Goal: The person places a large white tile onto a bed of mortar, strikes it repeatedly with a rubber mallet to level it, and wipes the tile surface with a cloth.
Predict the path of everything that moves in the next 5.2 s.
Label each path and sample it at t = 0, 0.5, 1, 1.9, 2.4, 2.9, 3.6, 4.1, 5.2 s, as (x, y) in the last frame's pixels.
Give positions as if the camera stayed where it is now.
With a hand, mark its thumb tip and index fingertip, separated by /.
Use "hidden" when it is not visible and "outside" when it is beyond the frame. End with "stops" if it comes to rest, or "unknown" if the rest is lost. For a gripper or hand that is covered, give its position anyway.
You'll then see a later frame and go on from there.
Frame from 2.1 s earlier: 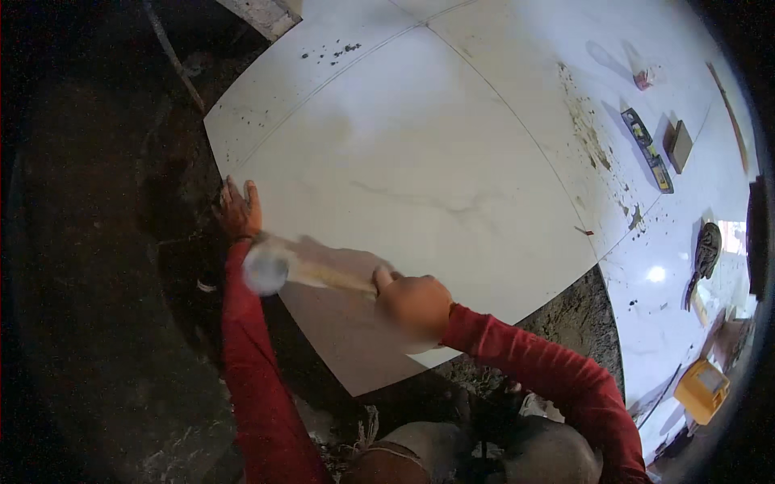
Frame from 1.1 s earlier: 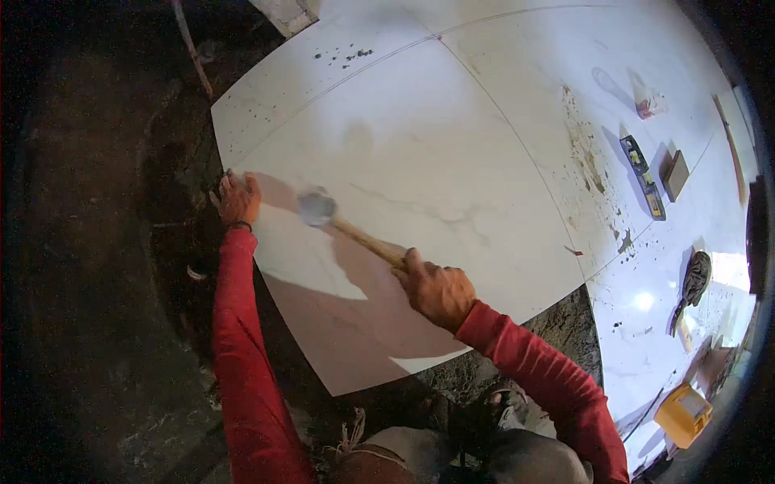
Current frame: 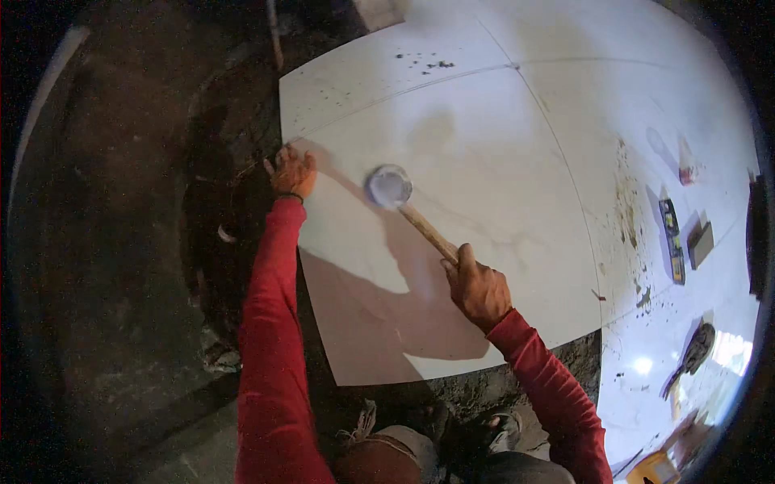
rubber mallet with wooden handle: (420, 223) (406, 246) (409, 247) (402, 291) (435, 272) (457, 268) (453, 287) (449, 317) (467, 236)
right hand: (445, 268)/(461, 257) (434, 289)/(450, 276) (440, 290)/(457, 284) (429, 327)/(439, 308) (461, 320)/(467, 293) (478, 318)/(480, 284) (478, 342)/(484, 310) (468, 364)/(472, 335) (476, 280)/(479, 248)

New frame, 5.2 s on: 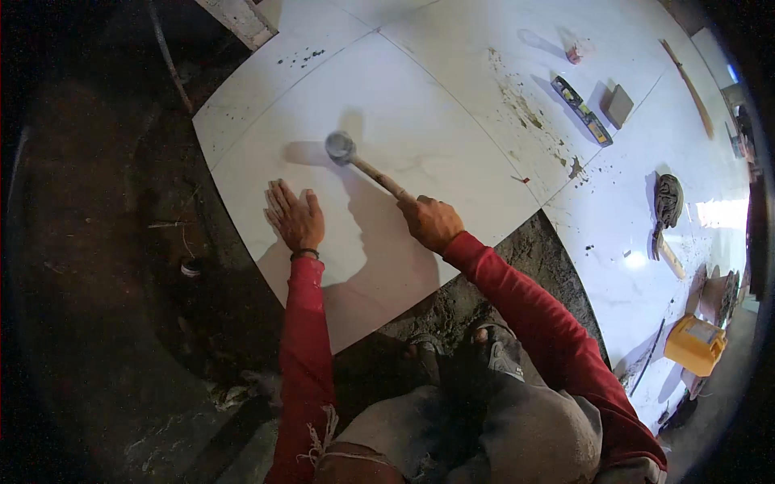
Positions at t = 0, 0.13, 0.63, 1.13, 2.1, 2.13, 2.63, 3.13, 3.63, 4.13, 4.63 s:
rubber mallet with wooden handle: (374, 174) (358, 161) (393, 171) (402, 202) (428, 235) (422, 238) (388, 241) (384, 204) (350, 224) (344, 217) (362, 196)
left hand: (308, 192)/(277, 181) (305, 190)/(275, 181) (307, 210)/(275, 198) (324, 282)/(291, 269) (341, 296)/(306, 284) (337, 291)/(302, 278) (302, 234)/(268, 225) (298, 228)/(264, 222) (293, 224)/(259, 219) stops
right hand: (400, 209)/(388, 180) (399, 210)/(393, 191) (425, 223)/(420, 208) (438, 257)/(429, 226) (474, 278)/(462, 255) (471, 282)/(459, 262) (435, 290)/(423, 266) (427, 255)/(418, 234) (396, 264)/(380, 237) (389, 259)/(372, 226) (396, 237)/(386, 205)

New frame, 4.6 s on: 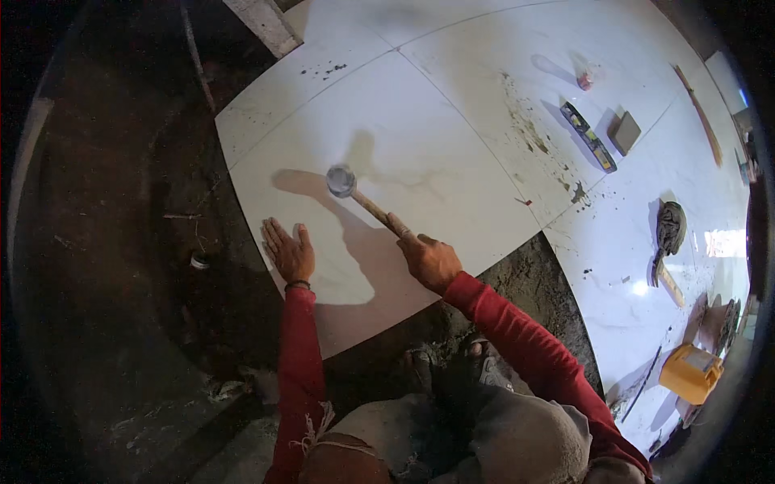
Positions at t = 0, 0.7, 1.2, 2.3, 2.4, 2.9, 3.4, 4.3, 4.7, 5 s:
rubber mallet with wooden handle: (372, 209) (386, 204) (434, 206) (492, 207) (489, 204) (424, 176) (346, 200) (382, 190) (407, 162) (405, 165)
left hand: (301, 227)/(269, 220) (296, 226)/(266, 219) (350, 201)/(316, 185) (305, 129)/(286, 118) (285, 145)/(265, 136) (284, 166)/(259, 159) (277, 155)/(251, 149) (274, 157)/(247, 152) (260, 162)/(234, 163) (261, 164)/(238, 164)
right hand: (401, 250)/(393, 219) (413, 247)/(413, 212) (454, 255)/(459, 222) (482, 242)/(489, 220) (481, 243)/(487, 221) (429, 209)/(427, 182) (370, 234)/(350, 209) (404, 224)/(392, 195) (428, 203)/(423, 173) (430, 207)/(429, 181)

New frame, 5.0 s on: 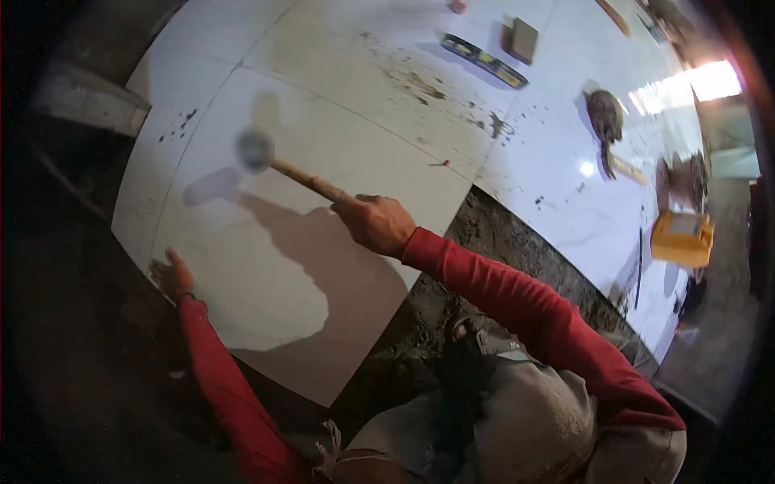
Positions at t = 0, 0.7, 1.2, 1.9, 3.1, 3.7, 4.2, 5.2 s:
rubber mallet with wooden handle: (300, 178) (369, 186) (609, 204) (621, 199) stops
dirty gray-brown cloth: (604, 116) (604, 116) (604, 116) (594, 111) (264, 110) (264, 65) (248, 131) (418, 99)
left hand: (169, 248)/(151, 258) (321, 225)/(287, 204) (398, 278)/(390, 246) (390, 268)/(373, 242) (292, 253)/(258, 240) (287, 215)/(248, 206) (282, 221)/(243, 212) (272, 221)/(238, 207)
right hand: (343, 216)/(328, 191) (382, 220)/(378, 196) (568, 220)/(573, 213) (589, 119)/(605, 105) (276, 125)/(265, 82) (256, 86)/(254, 50) (256, 124)/(242, 88) (425, 101)/(419, 62)

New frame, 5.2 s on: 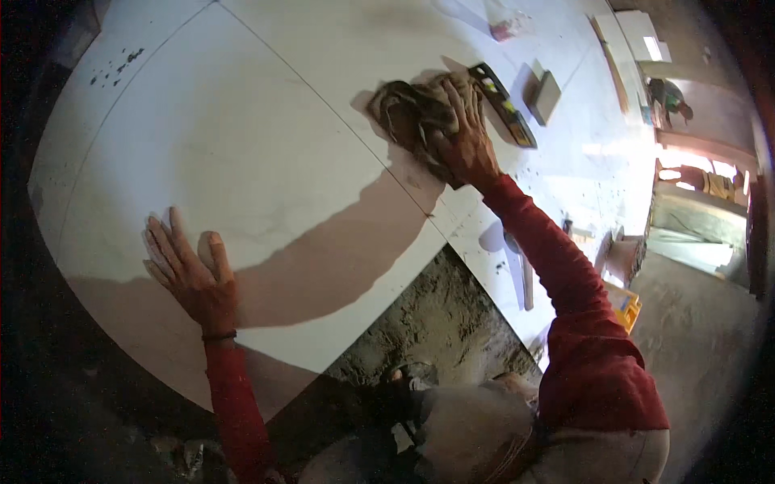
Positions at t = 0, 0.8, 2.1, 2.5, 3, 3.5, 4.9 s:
rubber mallet with wooden handle: (597, 317) (597, 317) outside outside outside outside outside
dirty gray-brown cloth: (424, 123) (491, 260) (360, 77) (258, 135) (456, 181) (523, 299) (298, 195)
left hand: (211, 234)/(170, 208) (450, 354)/(460, 339) (275, 456)/(262, 463) (297, 450)/(282, 453) (303, 450)/(290, 451) (296, 446)/(280, 444) outside
right hand: (430, 127)/(444, 81) (486, 237)/(495, 213) (336, 84)/(360, 55) (255, 162)/(257, 137) (420, 183)/(442, 140) (504, 297)/(522, 272) (293, 195)/(305, 153)

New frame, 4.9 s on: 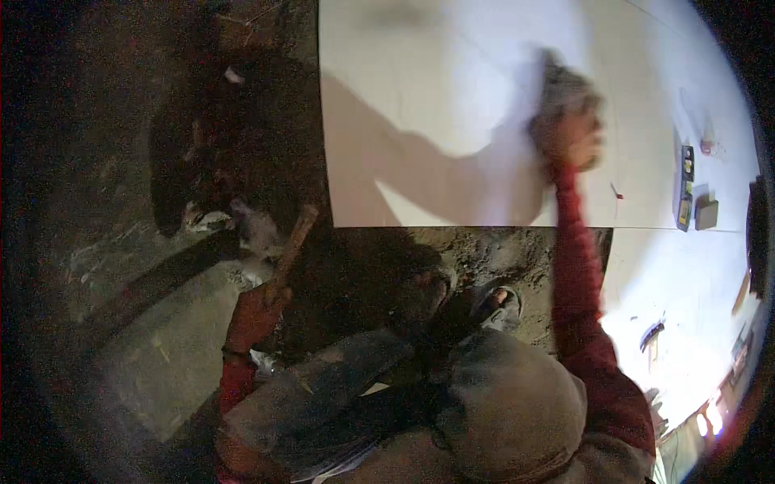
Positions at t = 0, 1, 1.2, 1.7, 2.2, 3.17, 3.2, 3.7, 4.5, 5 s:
rubber mallet with wooden handle: (274, 288) (276, 227) (277, 213) (265, 271) (273, 252) (249, 233) (250, 232) (260, 184) (400, 91) (344, 110)
dirty gray-brown cloth: (564, 111) (367, 109) (387, 75) (598, 19) (339, 83) (583, 110) (606, 106) (340, 216) (636, 221) (585, 419)
left hand: (291, 288)/(282, 290) (287, 246)/(278, 248) (286, 246)/(281, 236) (280, 283)/(274, 284) (289, 266)/(286, 264) (264, 243)/(263, 259) (265, 243)/(263, 258) (275, 200)/(270, 192) (421, 102)/(385, 113) (370, 112)/(338, 131)
right hand: (551, 113)/(579, 99) (371, 112)/(379, 98) (419, 84)/(425, 57) (568, 4)/(598, 1) (383, 63)/(379, 41) (572, 108)/(581, 85) (607, 102)/(617, 85) (353, 208)/(350, 187) (627, 213)/(651, 210) (594, 406)/(598, 402)

